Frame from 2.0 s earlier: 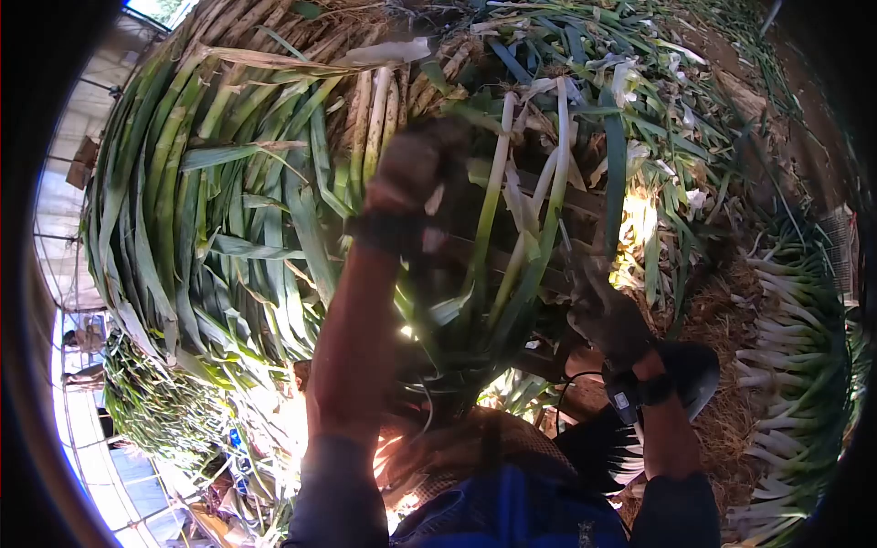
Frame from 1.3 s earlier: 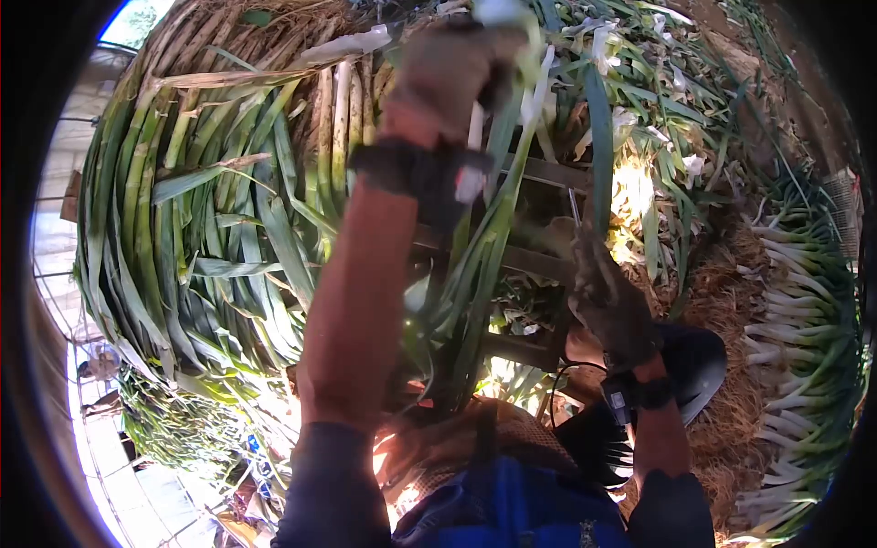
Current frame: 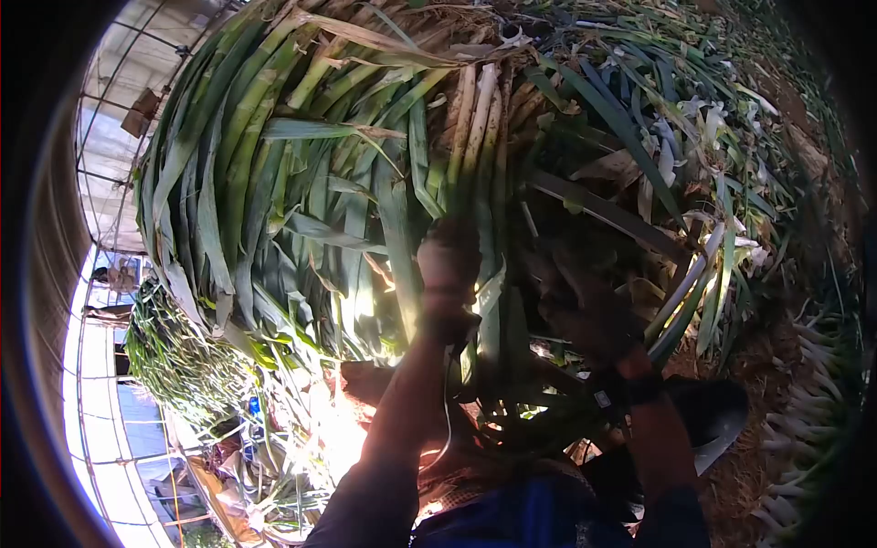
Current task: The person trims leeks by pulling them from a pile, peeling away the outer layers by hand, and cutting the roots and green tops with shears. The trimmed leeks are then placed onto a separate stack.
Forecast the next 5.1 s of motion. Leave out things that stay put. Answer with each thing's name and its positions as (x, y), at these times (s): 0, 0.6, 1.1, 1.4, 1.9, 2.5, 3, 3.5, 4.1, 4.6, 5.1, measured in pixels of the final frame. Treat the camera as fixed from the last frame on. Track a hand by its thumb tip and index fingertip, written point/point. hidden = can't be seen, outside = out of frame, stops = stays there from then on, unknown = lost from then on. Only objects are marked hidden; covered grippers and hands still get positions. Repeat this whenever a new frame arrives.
small trimming knife: (533, 230) (477, 152) (475, 182) (475, 143) (474, 89) (529, 244) (582, 260) (554, 265) (518, 271) (524, 259) (542, 212)
slender leek: (469, 167) (469, 167) (467, 164) (459, 170) (463, 174) (496, 231) (608, 259) (550, 262) stops
leek with green leaves: hidden hidden hidden hidden hidden (468, 176) (468, 176) (481, 193) (505, 198) (516, 204) (518, 208)
left hand: (481, 229)/(472, 220) (448, 231)/(439, 217) (458, 218)/(450, 210) (454, 213)/(439, 201) (461, 215)/(444, 208) (514, 287)/(499, 258) (610, 348)/(614, 336) (467, 242)/(470, 226) (495, 259)/(481, 243) (514, 258)/(496, 237) (517, 250)/(501, 240)
right hand: (551, 302)/(555, 245) (480, 190)/(484, 147) (496, 236)/(492, 195) (489, 262)/(482, 211) (482, 130)/(486, 93) (550, 323)/(552, 265) (593, 326)/(601, 274) (538, 324)/(539, 272) (532, 350)/(541, 297) (528, 329)/(535, 281) (522, 318)/(537, 277)

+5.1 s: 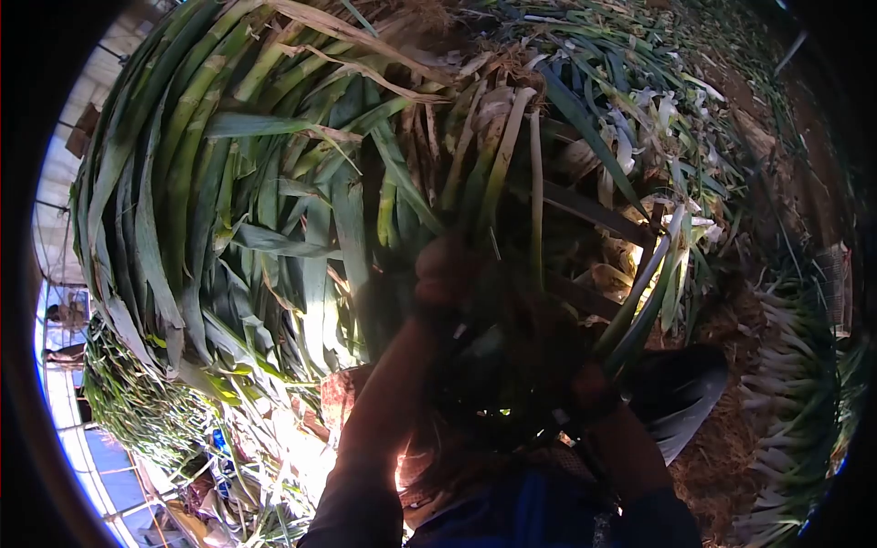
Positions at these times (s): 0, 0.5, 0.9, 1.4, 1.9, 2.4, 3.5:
small trimming knife: (516, 205) (525, 165) (525, 172) (523, 183) (527, 113) (540, 258) (606, 250)
leek with green leaves: (488, 203) (493, 203) (497, 207) (498, 208) (495, 213) (495, 219) (536, 254)
left hand: (489, 247)/(469, 237) (481, 246)/(461, 241) (494, 247)/(477, 242) (498, 244)/(475, 237) (501, 245)/(475, 237) (498, 252)/(478, 245) (535, 233)/(494, 183)
right hand: (503, 317)/(512, 273) (524, 200)/(534, 167) (532, 281)/(535, 236) (531, 226)/(533, 193) (529, 150)/(536, 124) (561, 321)/(568, 267) (608, 322)/(615, 275)

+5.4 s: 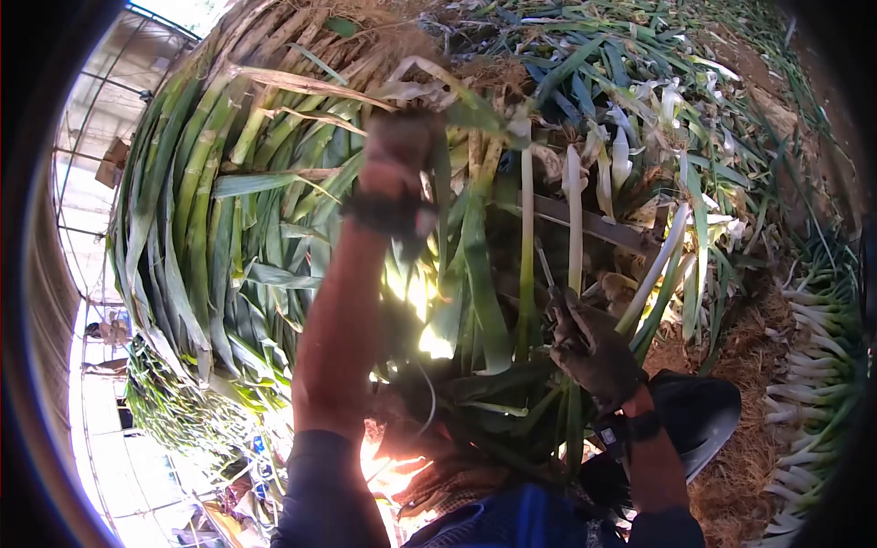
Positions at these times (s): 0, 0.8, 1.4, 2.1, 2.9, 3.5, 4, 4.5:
small trimming knife: (547, 271) (531, 266) (517, 254) (513, 224) (509, 127) (544, 299) (536, 275) (486, 228)
leek with green leaves: hidden (475, 209) (489, 227) (497, 235) (490, 229) (469, 217) (547, 278) (549, 263)
leek with green leaves: hidden (464, 196) (472, 217) (470, 213) (470, 213) (470, 213) (470, 213) (467, 222)
left hand: (437, 134)/(433, 129) (472, 273)/(455, 256) (497, 262)/(487, 265) (514, 271)/(495, 268) (508, 264)/(490, 260) (481, 256)/(478, 243) (530, 328)/(522, 323) (481, 263)/(472, 258)
right hand: (557, 352)/(570, 292) (547, 339)/(553, 282) (535, 323)/(543, 269) (518, 284)/(527, 237) (516, 175)/(521, 143) (553, 352)/(554, 294) (546, 344)/(551, 281) (507, 281)/(505, 232)

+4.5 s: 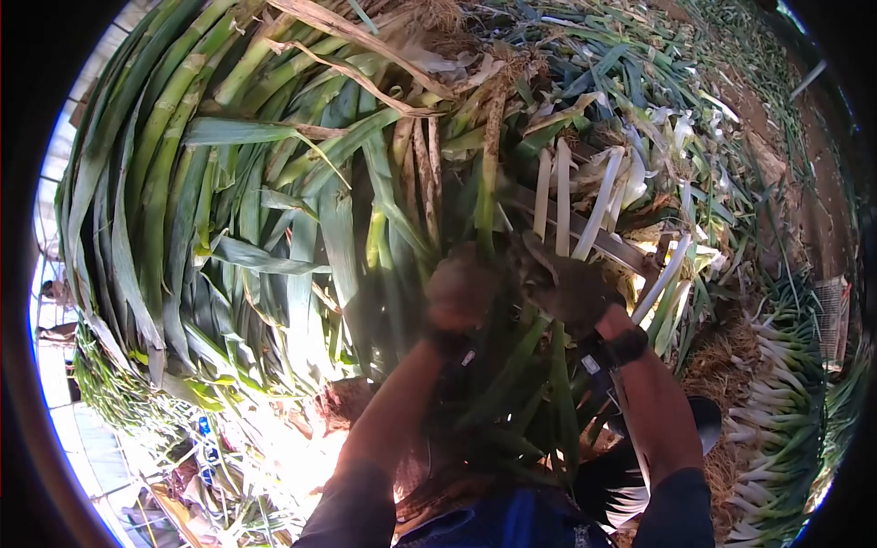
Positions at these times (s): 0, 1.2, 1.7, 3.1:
small trimming knife: (511, 230) (566, 291) (609, 284) (582, 273)
leek with green leaves: (484, 219) (532, 252) (592, 288) (583, 287)
left hand: (489, 265)/(477, 258) (532, 314)/(523, 273) (562, 342)/(549, 315) (354, 160)/(332, 146)
right hand: (527, 292)/(529, 238) (590, 365)/(594, 304) (614, 357)/(627, 299) (600, 368)/(605, 302)

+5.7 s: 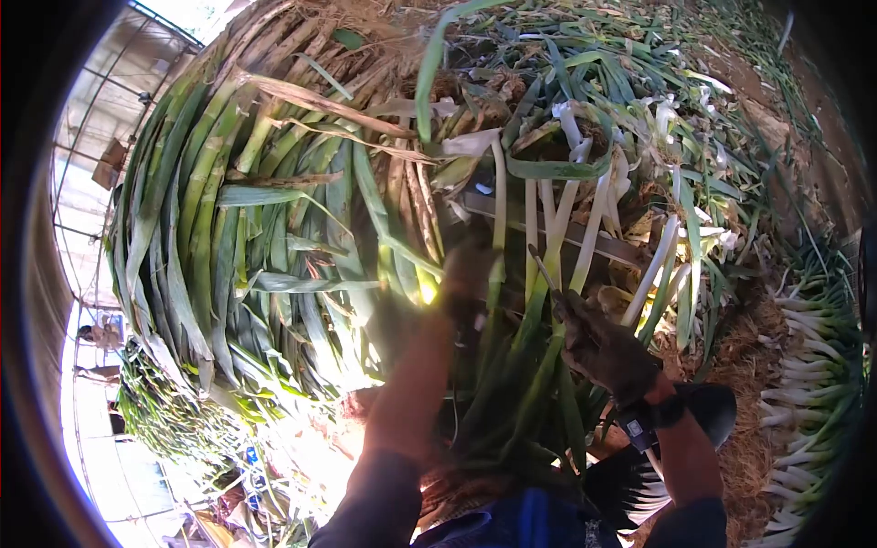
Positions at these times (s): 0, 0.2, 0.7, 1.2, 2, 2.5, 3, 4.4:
small trimming knife: (544, 271) (525, 280) (481, 261) (440, 270) (411, 137) (430, 181) (471, 309) (449, 174)
leek with loose white skin: (496, 260) (516, 251) (536, 241) stops
thick leek: hidden hidden (382, 230) (404, 235) (403, 217) (400, 217) (429, 254) (414, 230)
left hand: (486, 254)/(492, 244) (512, 302)/(515, 290) (394, 263)/(392, 254) (419, 271)/(404, 266) (419, 274)/(406, 266) (419, 267)/(409, 265) (447, 295)/(434, 287) (430, 275)/(430, 265)
right hand: (571, 353)/(573, 294) (553, 359)/(550, 299) (508, 334)/(500, 275) (466, 342)/(455, 295) (424, 174)/(423, 145) (451, 233)/(445, 192) (507, 380)/(495, 320) (465, 230)/(469, 188)

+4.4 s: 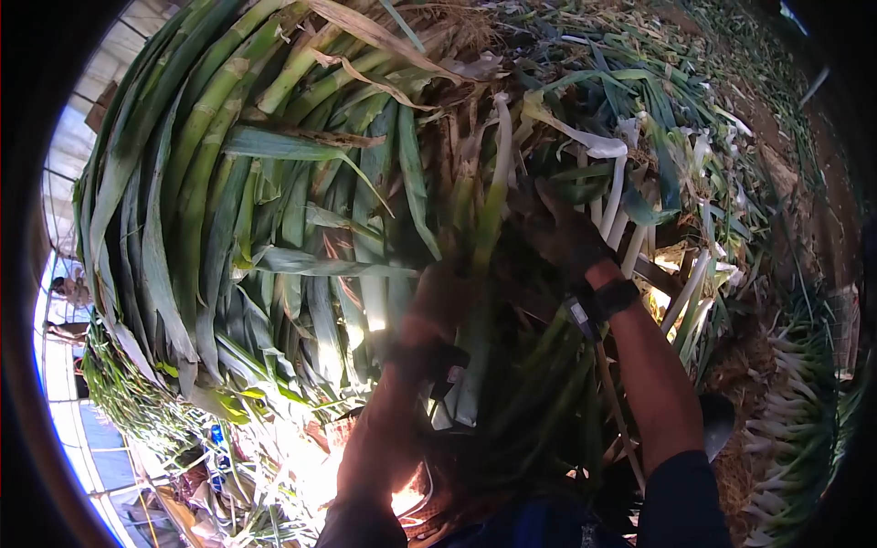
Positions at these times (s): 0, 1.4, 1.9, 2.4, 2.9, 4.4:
small trimming knife: (521, 167) (606, 242) (567, 284) (489, 306) (458, 149) (528, 292)
thick leek: (488, 226) (603, 310) stops
leek with brown skin: hidden (472, 244) (477, 245) (472, 252) (474, 249) (528, 238)
thin leek with brown skin: hidden (454, 243) (454, 243) (454, 243) (454, 243) (473, 248)
left hand: (485, 279)/(480, 266) (583, 391)/(586, 367) (490, 278)/(475, 265) (470, 294)/(470, 285) (477, 324)/(481, 311) (513, 269)/(508, 265)
right hand: (530, 233)/(538, 187) (605, 320)/(619, 260) (581, 367)/(588, 302) (523, 376)/(513, 319) (480, 212)/(471, 179) (548, 351)/(547, 296)

